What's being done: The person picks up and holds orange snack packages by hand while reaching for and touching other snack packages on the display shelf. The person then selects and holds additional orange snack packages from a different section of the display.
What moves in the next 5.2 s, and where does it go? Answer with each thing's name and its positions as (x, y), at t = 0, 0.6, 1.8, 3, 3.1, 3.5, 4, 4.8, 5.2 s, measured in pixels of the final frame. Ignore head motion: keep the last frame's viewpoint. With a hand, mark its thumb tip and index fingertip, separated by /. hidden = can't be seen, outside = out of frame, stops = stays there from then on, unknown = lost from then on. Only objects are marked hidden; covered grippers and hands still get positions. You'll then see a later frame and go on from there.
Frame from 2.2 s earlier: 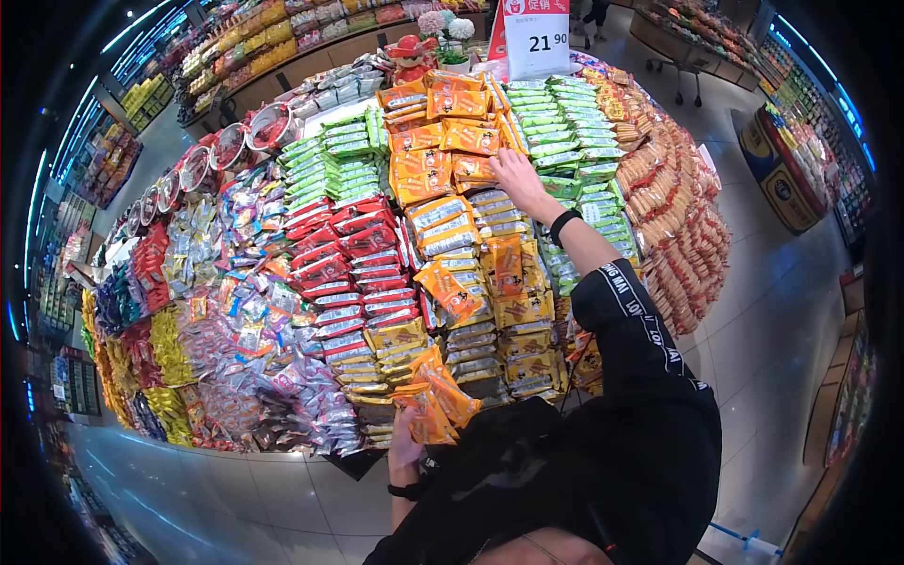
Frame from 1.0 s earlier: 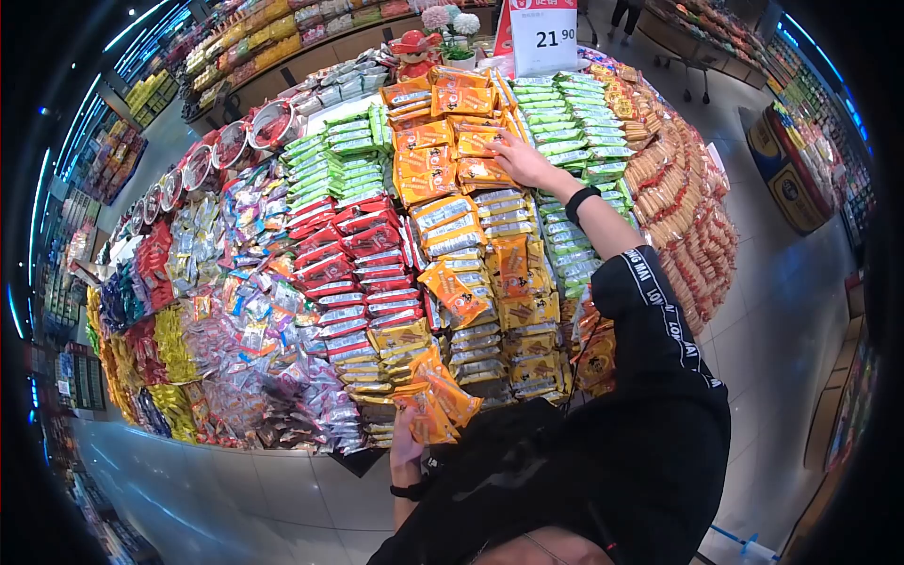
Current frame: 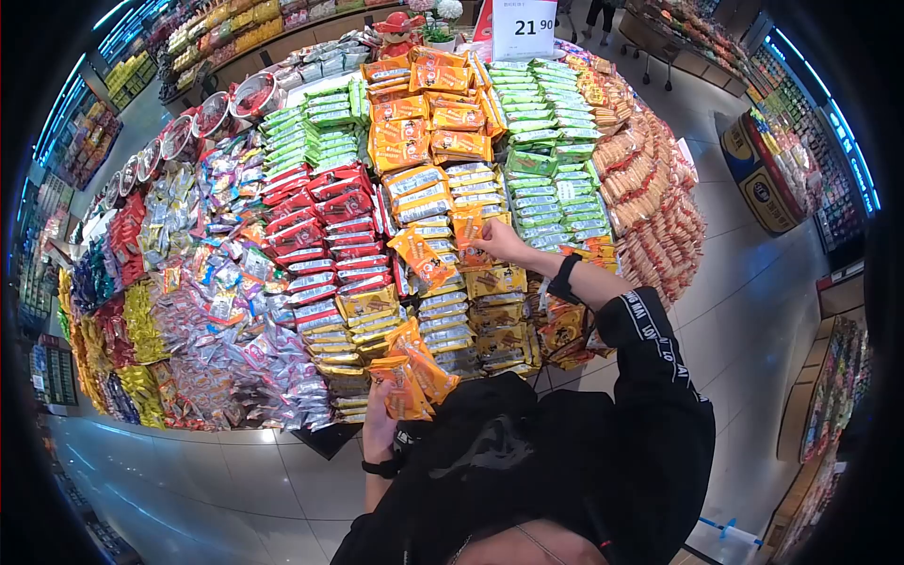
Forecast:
bunch of orange snack packs: (411, 373) (402, 371) (382, 364) (377, 384) (380, 382) (381, 382) (380, 377) (393, 371) (395, 373)
orange snack pack: (470, 233) (471, 130) (444, 106) (444, 106) hidden hidden hidden hidden hidden
orange snack pack: (422, 258) (422, 258) (422, 258) (456, 123) (457, 118) (449, 120) (456, 105) stops
left hand: (385, 382)/(390, 367) (373, 383)/(381, 370) (356, 374)/(365, 360) (350, 398)/(356, 382) (350, 398)/(358, 383) (353, 395)/(361, 377) (348, 393)/(360, 376) (362, 382)/(370, 367) (365, 384)/(372, 369)
right hand: (474, 242)/(486, 236) (492, 123)/(492, 117) (436, 273)/(421, 261) (473, 135)/(466, 116) (472, 129)/(467, 111) (461, 132)/(455, 116) (410, 139)/(406, 121) (484, 150)/(465, 131) (479, 151)/(468, 132)

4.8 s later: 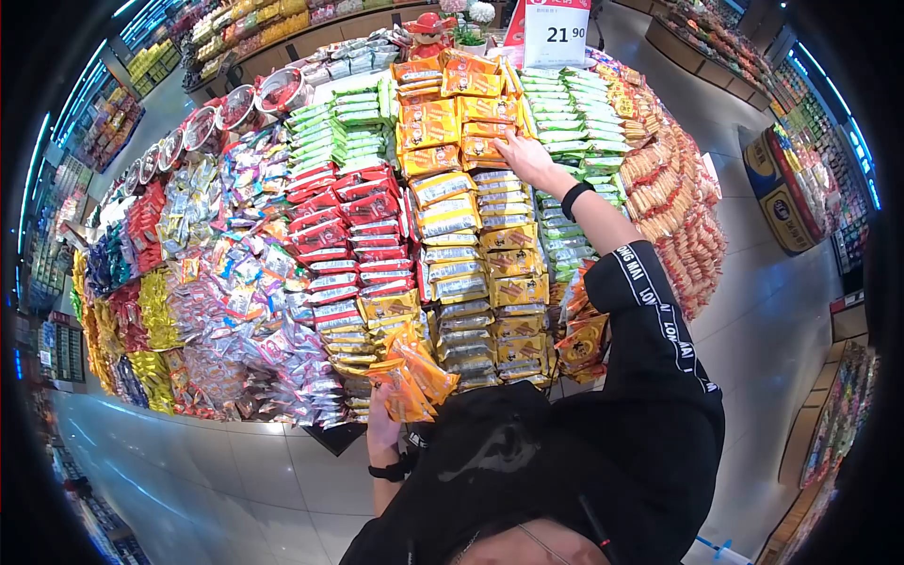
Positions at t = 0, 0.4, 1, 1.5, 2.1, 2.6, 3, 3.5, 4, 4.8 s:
bunch of orange snack packs: (411, 377) (413, 378) (423, 373) (418, 391) (419, 385) (417, 386) (418, 383) (419, 380) (404, 339) (400, 369)
left hand: (380, 386)/(388, 371) (383, 388)/(390, 373) (392, 384)/(398, 370) (389, 402)/(394, 386) (388, 396)/(394, 380) (387, 396)/(395, 381) (388, 394)/(396, 377) (387, 389)/(396, 374) (339, 358)/(376, 317) (353, 394)/(379, 355)
right hand: (513, 159)/(496, 139) (509, 160)/(499, 140) (508, 161)/(522, 139) (515, 148)/(512, 132) (518, 149)/(517, 140) (514, 155)/(527, 142) (508, 162)/(521, 145) (525, 145)/(535, 145) (474, 305)/(469, 293) (490, 281)/(478, 273)

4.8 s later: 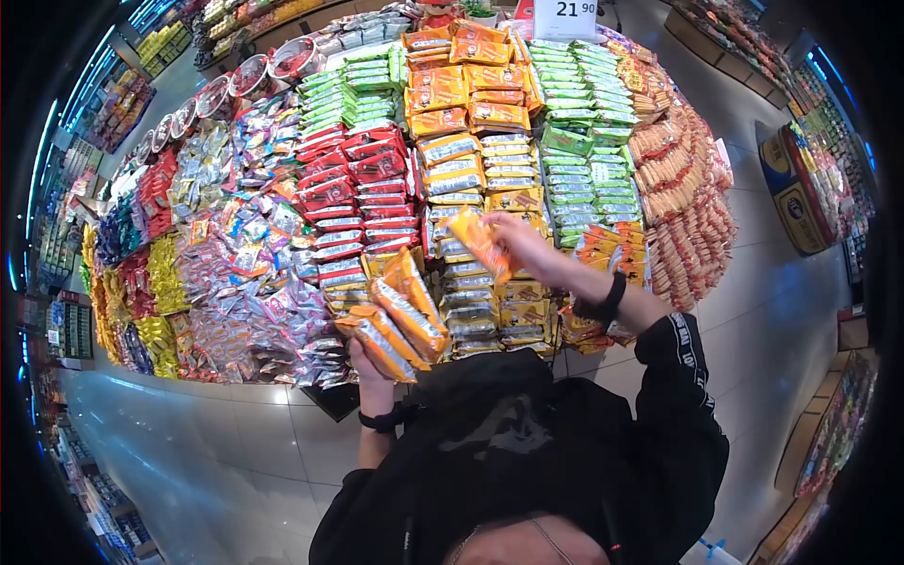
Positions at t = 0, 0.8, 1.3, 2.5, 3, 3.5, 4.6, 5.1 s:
bunch of orange snack packs: (397, 319) (390, 333) (420, 310) (392, 355) (398, 350) (406, 346) (427, 361) (424, 356)
orange snack pack: (479, 242) (494, 105) stops
left hand: (348, 342)/(377, 305) (348, 351)/(368, 324) (375, 328)/(391, 302) (363, 362)/(376, 349) (365, 356)/(376, 348) (371, 351)/(383, 332) (395, 360)/(403, 343) (388, 353)/(400, 334)
right hand: (491, 232)/(479, 225) (498, 115)/(491, 93) (446, 231)/(451, 227) (503, 83)/(499, 56) (508, 85)/(506, 54) (584, 36)/(574, 23) (565, 358)/(561, 336) (570, 347)/(566, 328)

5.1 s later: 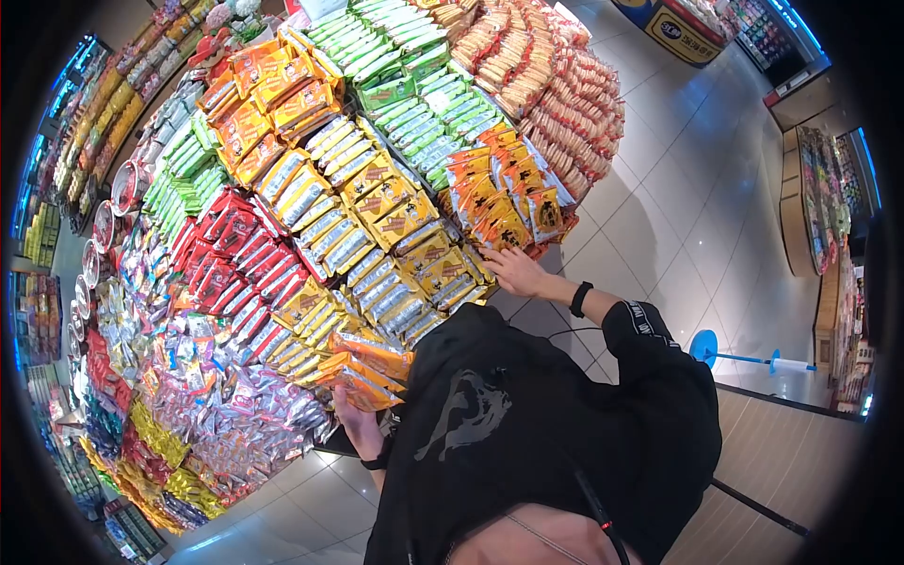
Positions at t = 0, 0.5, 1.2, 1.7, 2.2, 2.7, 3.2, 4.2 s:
right hand: (502, 278)/(486, 263) (505, 290)/(492, 278) (507, 285)/(494, 270) (519, 253)/(536, 237) (536, 225)/(557, 205) (540, 233)/(563, 203) (510, 262)/(521, 240) (490, 244)/(513, 227)

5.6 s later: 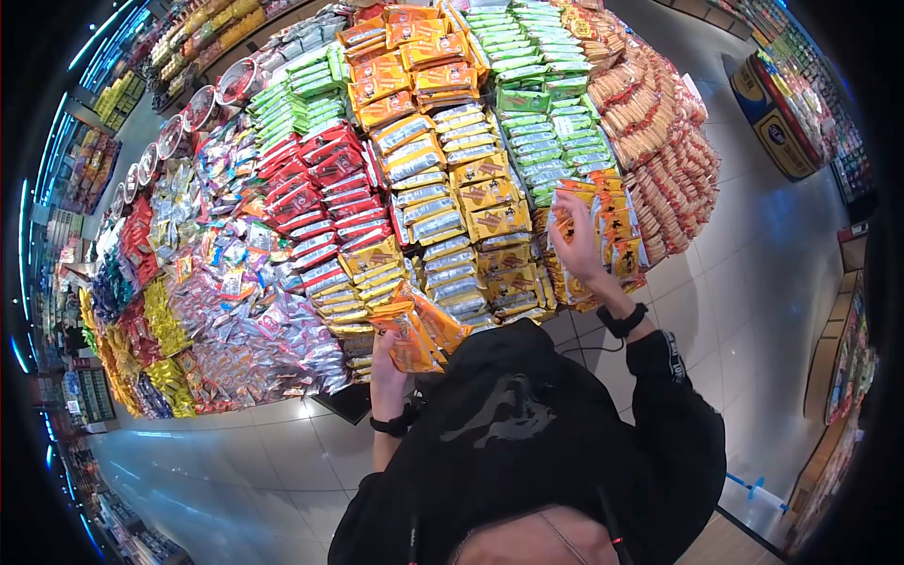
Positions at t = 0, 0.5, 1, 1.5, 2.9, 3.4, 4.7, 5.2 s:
bunch of orange snack packs: (418, 329) (407, 337) (398, 340) (400, 338) (395, 339) (394, 335) (398, 327) (399, 329)
left hand: (386, 335)/(388, 315) (376, 345)/(378, 325) (367, 348)/(375, 333) (366, 347)/(374, 332) (365, 347)/(369, 331) (363, 345)/(370, 329) (364, 336)/(372, 321) (366, 336)/(374, 322)
right hand: (554, 223)/(559, 205) (498, 83)/(500, 72) (461, 95)/(456, 71) (454, 87)/(434, 68) (394, 109)/(383, 96) (389, 107)/(378, 96) (463, 79)/(456, 63) (461, 74)/(460, 61)

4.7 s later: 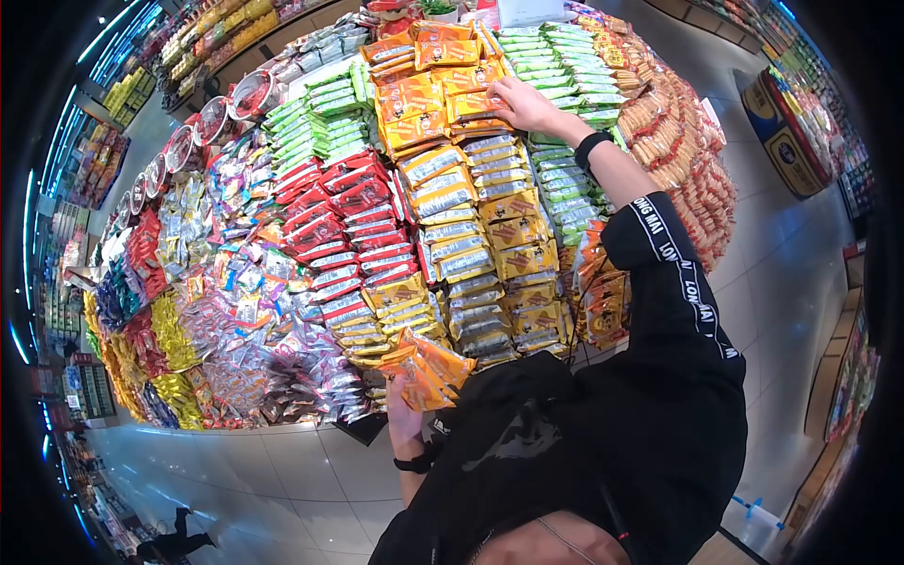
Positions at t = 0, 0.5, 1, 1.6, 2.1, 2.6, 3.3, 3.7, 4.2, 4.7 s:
right hand: (500, 112)/(493, 94) (498, 107)/(498, 93) (502, 80)/(500, 76) (514, 85)/(508, 77) (511, 80)/(511, 75) (490, 115)/(512, 136) (483, 112)/(490, 117) (499, 135)/(520, 122) (503, 136)/(512, 130) (525, 100)/(534, 103)

